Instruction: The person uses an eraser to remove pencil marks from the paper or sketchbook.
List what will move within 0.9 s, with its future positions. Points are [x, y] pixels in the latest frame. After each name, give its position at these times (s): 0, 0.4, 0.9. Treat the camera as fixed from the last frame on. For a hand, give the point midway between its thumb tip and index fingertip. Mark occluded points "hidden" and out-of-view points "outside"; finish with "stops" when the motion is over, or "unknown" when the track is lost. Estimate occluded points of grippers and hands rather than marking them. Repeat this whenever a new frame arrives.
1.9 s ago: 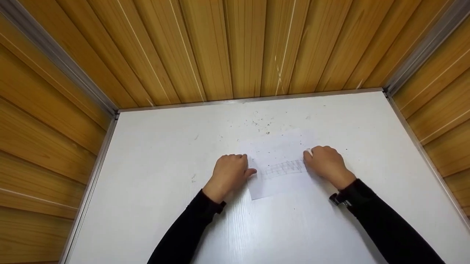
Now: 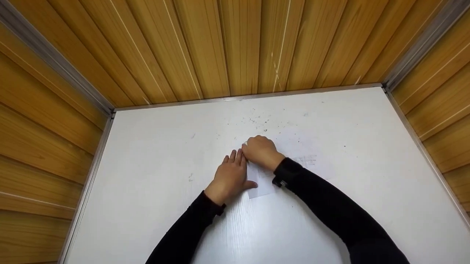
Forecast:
small white eraser: [246, 144] [288, 133] [286, 134]
right hand: [254, 149] [291, 140] [293, 138]

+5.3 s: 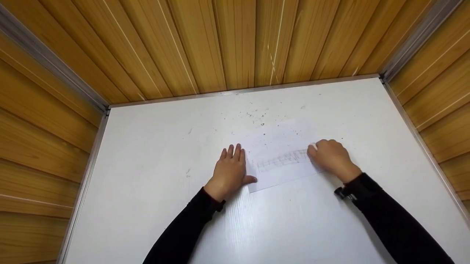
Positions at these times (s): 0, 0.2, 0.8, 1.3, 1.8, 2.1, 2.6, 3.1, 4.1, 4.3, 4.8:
small white eraser: [314, 145] [311, 144] [252, 161] [317, 146] [261, 161] [257, 160] [317, 148] [257, 161] [291, 151] [265, 157] [282, 154]
right hand: [314, 152] [313, 152] [262, 168] [321, 156] [267, 168] [266, 168] [322, 156] [265, 169] [296, 161] [271, 167] [288, 162]

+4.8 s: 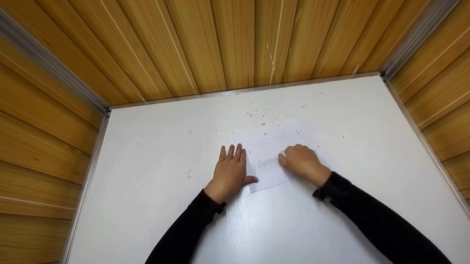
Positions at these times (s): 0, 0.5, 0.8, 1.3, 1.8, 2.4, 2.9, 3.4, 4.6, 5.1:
small white eraser: [283, 153] [306, 150] [263, 160] [293, 152] [300, 151] [273, 157] [317, 146] [253, 155] [254, 152] [300, 136]
right hand: [289, 162] [308, 159] [268, 169] [298, 160] [302, 158] [281, 165] [319, 155] [262, 162] [262, 160] [303, 145]

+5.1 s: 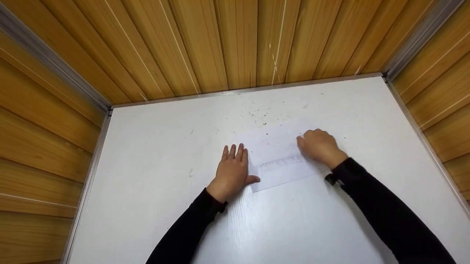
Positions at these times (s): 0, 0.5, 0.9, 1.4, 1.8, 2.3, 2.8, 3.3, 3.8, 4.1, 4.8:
small white eraser: [302, 136] [288, 149] [286, 150] [319, 144] [259, 162] [309, 150] [293, 152] [269, 158] [319, 148] [299, 154] [296, 154]
right hand: [305, 145] [293, 157] [293, 157] [320, 153] [267, 171] [312, 157] [298, 161] [278, 167] [323, 156] [301, 161] [300, 161]

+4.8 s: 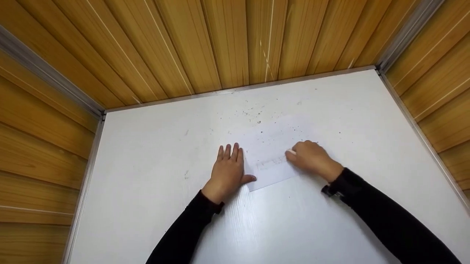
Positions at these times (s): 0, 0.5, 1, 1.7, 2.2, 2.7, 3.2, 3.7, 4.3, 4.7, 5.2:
small white eraser: [291, 151] [305, 147] [255, 162] [315, 145] [254, 162] [309, 145] [274, 156] [271, 152] [306, 141] [258, 153] [311, 134]
right hand: [295, 158] [308, 157] [263, 169] [319, 153] [264, 169] [312, 153] [279, 163] [278, 160] [309, 150] [267, 160] [313, 142]

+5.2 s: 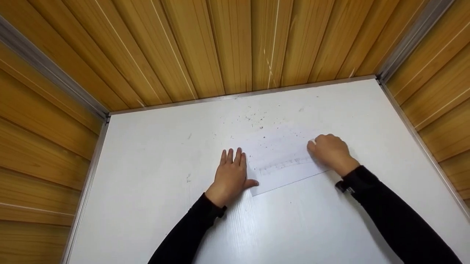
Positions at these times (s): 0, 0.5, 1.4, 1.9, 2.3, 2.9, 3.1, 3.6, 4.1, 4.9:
small white eraser: [313, 141] [279, 152] [311, 152] [261, 165] [282, 159] [292, 158] [263, 167] [301, 155] [296, 155] [310, 152]
right hand: [314, 149] [288, 163] [316, 160] [268, 173] [289, 167] [297, 166] [270, 175] [303, 162] [299, 163] [310, 160]

